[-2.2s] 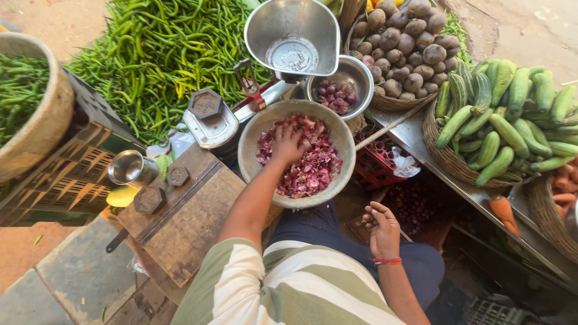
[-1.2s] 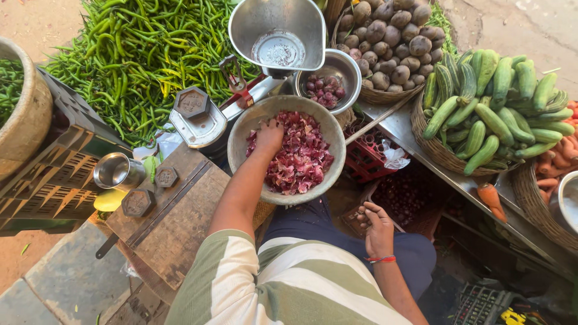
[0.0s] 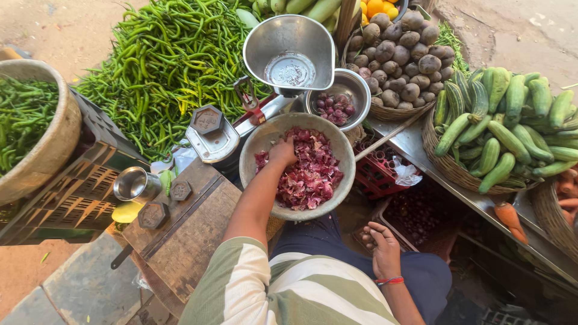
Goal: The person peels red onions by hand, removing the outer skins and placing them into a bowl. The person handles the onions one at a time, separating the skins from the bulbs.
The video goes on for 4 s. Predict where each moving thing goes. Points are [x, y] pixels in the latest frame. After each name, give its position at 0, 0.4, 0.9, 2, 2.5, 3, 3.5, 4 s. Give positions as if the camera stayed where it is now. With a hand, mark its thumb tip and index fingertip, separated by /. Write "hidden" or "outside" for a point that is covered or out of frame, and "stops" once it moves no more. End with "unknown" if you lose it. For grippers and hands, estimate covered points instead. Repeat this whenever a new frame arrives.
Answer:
small red onion: hidden [284, 144] [307, 172] [347, 206] [333, 202] stops
left hand: [296, 157]/[291, 137] [289, 151]/[283, 138] [307, 178]/[311, 164] [340, 216]/[345, 199] [322, 189]/[323, 189] [324, 198]/[321, 196] [318, 188]/[320, 186] [321, 192]/[320, 194]
right hand: [374, 232]/[371, 225] [370, 228]/[368, 221] [353, 214]/[348, 206] [355, 210]/[346, 197] [342, 203]/[335, 193] [335, 203]/[331, 191] [330, 208]/[335, 192] [327, 211]/[335, 195]

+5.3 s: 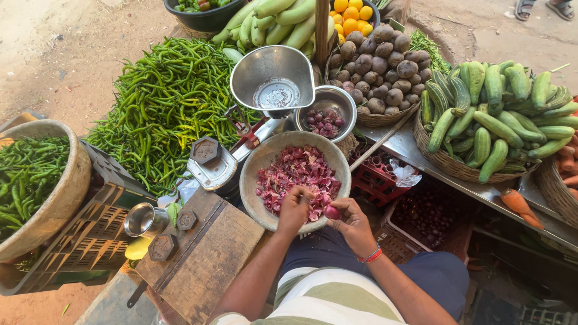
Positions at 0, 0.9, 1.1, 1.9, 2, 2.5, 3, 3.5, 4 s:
small red onion: [332, 212] [330, 212] [335, 215] [332, 212] [336, 219] [345, 216] [354, 220] [364, 223] hidden
small pale red onion: hidden hidden hidden hidden [304, 209] [317, 201] [326, 207] [365, 204] hidden
left hand: [310, 193]/[312, 197] [314, 201]/[318, 199] [302, 192]/[304, 191] [302, 188]/[310, 194] [293, 187]/[306, 194] [322, 212]/[316, 185] [330, 217]/[327, 190] [320, 213]/[323, 201] [275, 181]/[278, 175]
right hand: [328, 222]/[332, 206] [341, 212]/[333, 206] [346, 210]/[335, 206] [336, 216]/[333, 205] [336, 215]/[333, 209] [334, 214]/[332, 199] [332, 213]/[329, 197] [373, 205]/[366, 202] [435, 219]/[434, 215]

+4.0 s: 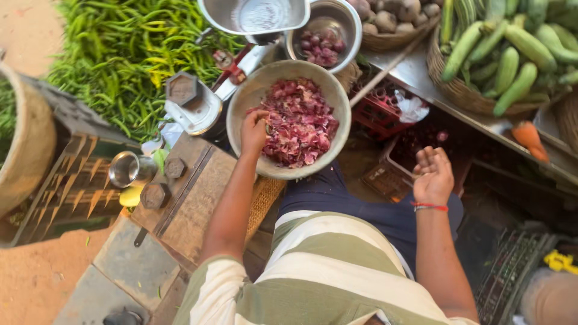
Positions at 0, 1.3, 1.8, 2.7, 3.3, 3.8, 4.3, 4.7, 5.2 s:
small red onion: hidden hidden hidden [260, 106] [331, 140] [327, 142] [323, 142] [322, 142] [317, 148]
left hand: [264, 120]/[267, 113] [280, 115]/[277, 108] [295, 105]/[293, 104] [272, 103]/[268, 97] [326, 152]/[330, 131] [313, 146]/[315, 138] [312, 146]/[312, 141] [312, 151]/[308, 126] [316, 146]/[315, 143]
right hand: [437, 156]/[437, 152] [381, 173]/[376, 168] [375, 172]/[369, 168] [371, 169]/[366, 163] [330, 144]/[330, 128] [328, 149]/[328, 135] [324, 151]/[325, 132] [339, 137]/[325, 136] [326, 144]/[317, 148]

